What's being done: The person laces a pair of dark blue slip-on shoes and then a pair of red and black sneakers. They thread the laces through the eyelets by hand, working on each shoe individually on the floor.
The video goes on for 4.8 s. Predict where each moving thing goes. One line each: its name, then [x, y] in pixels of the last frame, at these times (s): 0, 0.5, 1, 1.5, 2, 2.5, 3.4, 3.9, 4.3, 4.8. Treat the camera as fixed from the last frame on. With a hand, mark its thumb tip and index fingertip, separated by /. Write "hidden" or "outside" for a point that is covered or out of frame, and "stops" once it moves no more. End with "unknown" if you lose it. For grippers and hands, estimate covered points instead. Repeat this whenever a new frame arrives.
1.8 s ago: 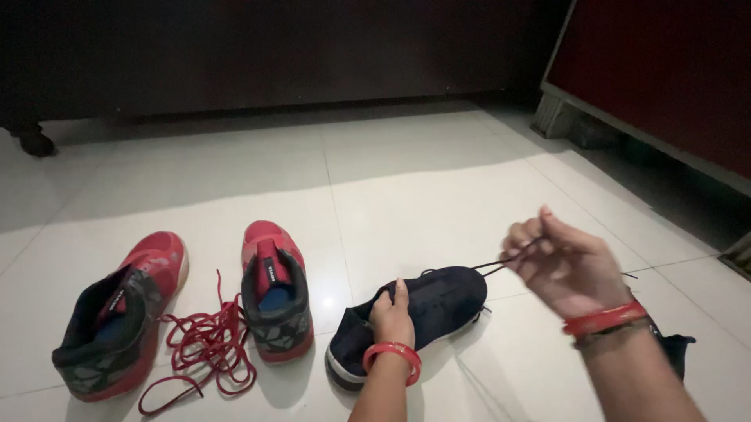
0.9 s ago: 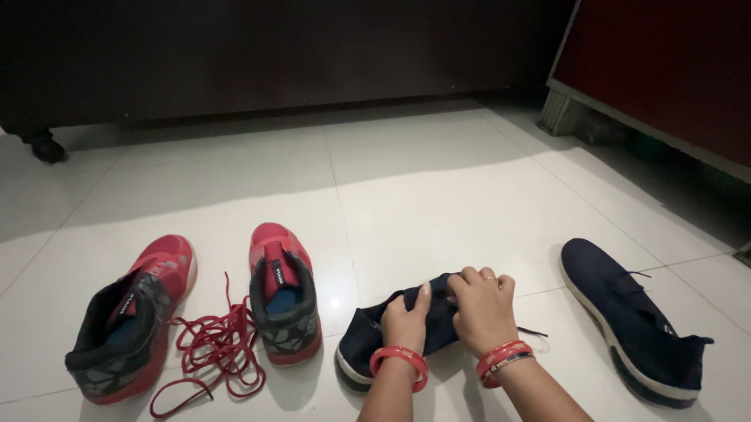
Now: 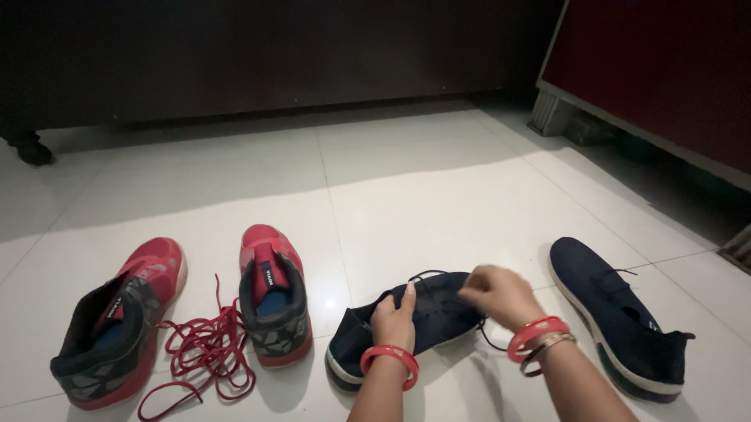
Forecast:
dark blue slip-on shoe: [411, 322] [413, 325] [413, 325] [415, 325] [414, 324] [414, 324] [380, 267] [357, 292] stops
thin dark shoelace: [481, 322] [490, 309] [502, 306] [451, 296] [511, 277] [503, 320] [491, 297] [468, 301] [436, 315] [460, 299]
left hand: [410, 285]/[408, 309] [413, 284]/[409, 310] [413, 285]/[408, 308] [415, 285]/[409, 314] [412, 286]/[407, 312] [415, 285]/[410, 309] [349, 246]/[368, 245] [387, 256]/[357, 276] [402, 284]/[384, 266] [452, 290]/[453, 272]
right hand: [465, 295]/[470, 290] [492, 292]/[480, 272] [518, 284]/[514, 268] [465, 309]/[453, 296] [569, 249]/[581, 231] [490, 305]/[488, 274] [506, 330]/[518, 291] [490, 334]/[491, 292] [457, 332]/[449, 323] [457, 281]/[450, 274]

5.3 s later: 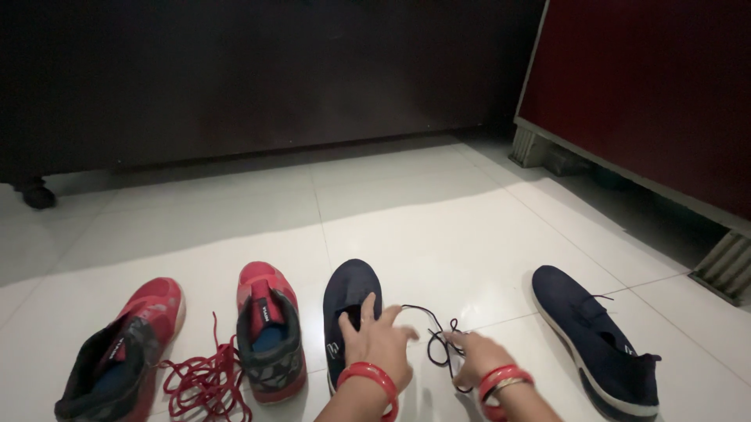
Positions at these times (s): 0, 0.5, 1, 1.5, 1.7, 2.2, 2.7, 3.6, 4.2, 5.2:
dark blue slip-on shoe: [593, 339] [593, 339] [577, 343] [467, 350] [465, 352] [456, 353] [451, 358] [449, 365] [451, 362] [446, 357]
thin dark shoelace: [444, 342] [408, 340] [416, 345] [405, 317] stops
thin dark shoelace: [590, 306] [590, 306] [590, 306] [590, 306] [590, 306] [484, 348] [496, 339] [479, 339] [472, 354] [467, 349]
left hand: [394, 365]/[413, 346] [360, 358]/[360, 351] [404, 367]/[407, 356] [470, 355]/[452, 356] [448, 400]/[453, 386] [440, 373]/[439, 353] [465, 378]/[430, 342] [460, 381]/[433, 346] [454, 376]/[428, 347] [442, 326]/[429, 337]
right hand: [465, 382]/[448, 338] [476, 326]/[472, 296] [573, 354]/[570, 348] [509, 338]/[480, 323] [495, 375]/[477, 355] [480, 355]/[480, 346] [509, 334]/[505, 327] [487, 336]/[481, 334] [469, 363]/[472, 356] [465, 359]/[469, 352]

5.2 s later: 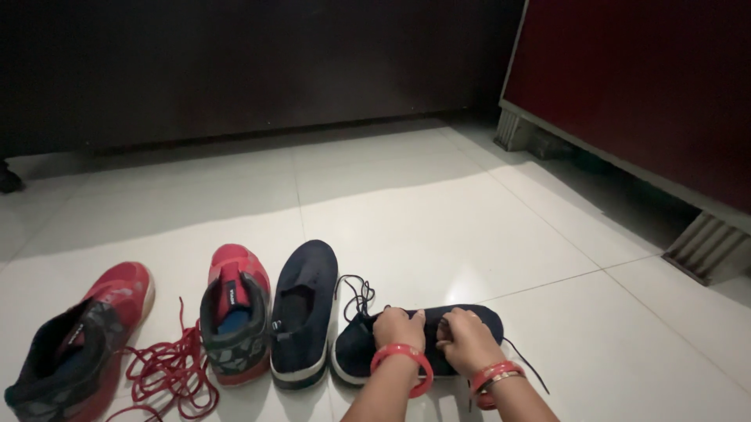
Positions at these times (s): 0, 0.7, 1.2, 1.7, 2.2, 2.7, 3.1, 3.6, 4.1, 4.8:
thin dark shoelace: [444, 334] [460, 331] [456, 312] [442, 332] [446, 331] [476, 309] [434, 319] [494, 298] [440, 314] [437, 293]
left hand: [422, 312]/[408, 323] [410, 306]/[407, 325] [410, 305]/[408, 326] [410, 304]/[406, 327] [412, 305]/[409, 325] [413, 307]/[412, 325] [413, 307]/[412, 324] [410, 309]/[409, 323] [410, 309]/[409, 325] [415, 317]/[400, 308]
right hand: [443, 344]/[446, 338] [560, 287]/[552, 282] [464, 310]/[459, 310] [440, 340]/[457, 335] [449, 344]/[462, 329] [481, 299]/[483, 290] [428, 321]/[436, 316] [504, 267]/[515, 244] [437, 322]/[440, 320] [458, 268]/[456, 273]

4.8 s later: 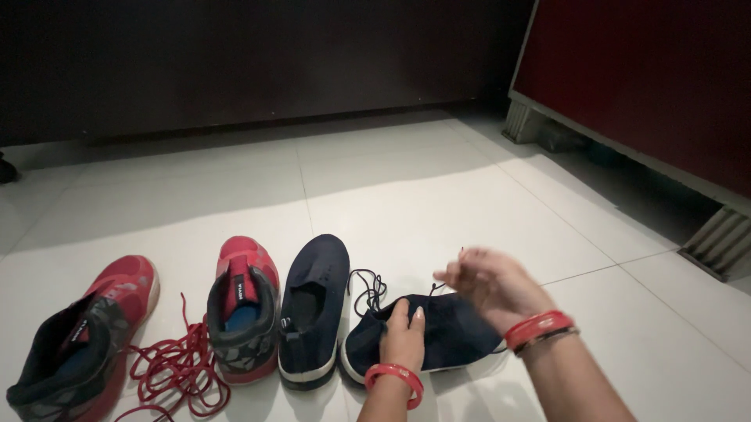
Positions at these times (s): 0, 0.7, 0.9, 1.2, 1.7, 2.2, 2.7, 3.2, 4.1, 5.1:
thin dark shoelace: [444, 285] [451, 285] [470, 272] [468, 260] [482, 269] [442, 304] [470, 262] [509, 266] [447, 302] [479, 259]
left hand: [420, 309]/[405, 300] [413, 302]/[407, 299] [413, 305]/[410, 304] [415, 304]/[416, 307] [415, 301]/[412, 299] [413, 301]/[412, 298] [406, 301]/[406, 302] [409, 301]/[411, 312] [430, 306]/[407, 295] [436, 324]/[433, 316]
right hand: [466, 259]/[463, 265] [456, 283]/[455, 293] [495, 237]/[485, 244] [481, 252]/[462, 235] [548, 253]/[530, 249] [435, 318]/[441, 318] [498, 251]/[492, 237] [544, 231]/[552, 196] [439, 315]/[448, 315] [508, 237]/[507, 213]

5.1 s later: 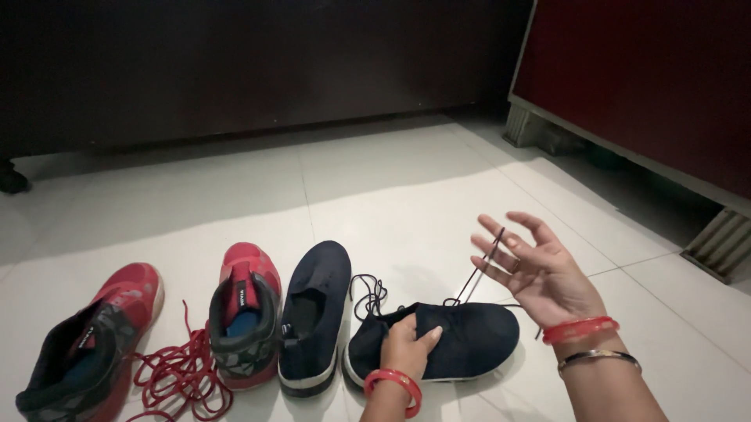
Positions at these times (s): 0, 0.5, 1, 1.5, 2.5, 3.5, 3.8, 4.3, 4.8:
thin dark shoelace: [483, 265] [485, 306] [522, 298] [455, 310] [497, 279] [460, 313] [529, 296] [456, 310] [463, 316]
left hand: [440, 330]/[437, 322] [438, 326]/[436, 326] [437, 319]/[433, 328] [430, 307]/[431, 321] [411, 304]/[413, 314] [425, 309]/[417, 320] [420, 308]/[412, 324] [424, 310]/[407, 308] [448, 330]/[409, 306]
right hand: [511, 243]/[510, 219] [505, 310]/[499, 316] [557, 288]/[545, 282] [450, 323]/[457, 325] [526, 263]/[526, 276] [475, 317]/[468, 320] [561, 264]/[550, 252] [453, 316]/[457, 316] [461, 307]/[461, 318]

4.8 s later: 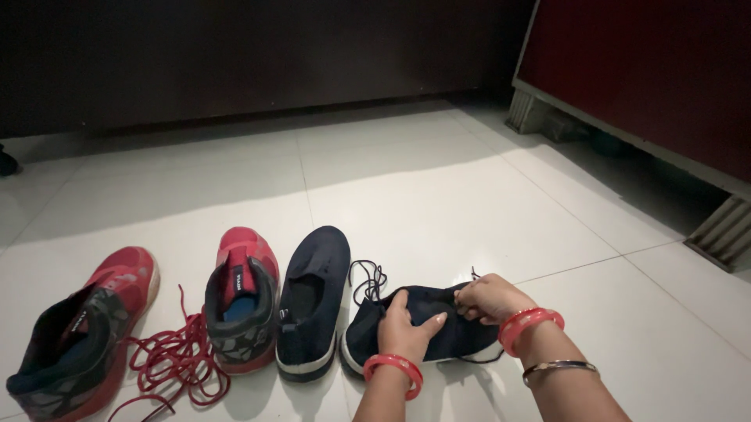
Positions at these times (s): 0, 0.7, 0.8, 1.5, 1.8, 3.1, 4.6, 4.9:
dark blue slip-on shoe: [427, 325] [429, 327] [433, 317] [432, 301] [426, 303] [425, 317] stops
thin dark shoelace: [461, 302] [464, 287] [468, 280] [477, 256] [504, 264] [458, 284] [482, 285] [452, 295]
left hand: [446, 317]/[407, 292] [451, 312]/[437, 294] [449, 309]/[426, 286] [431, 317]/[421, 280] [419, 319]/[420, 283] [434, 321]/[411, 284] [435, 296]/[424, 297] [430, 284]/[425, 294]
right hand: [460, 294]/[459, 305] [478, 278]/[468, 280] [486, 272]/[480, 272] [491, 280]/[473, 245] [549, 242]/[539, 233] [470, 314]/[463, 315] [501, 280]/[507, 281] [449, 304]/[456, 306]

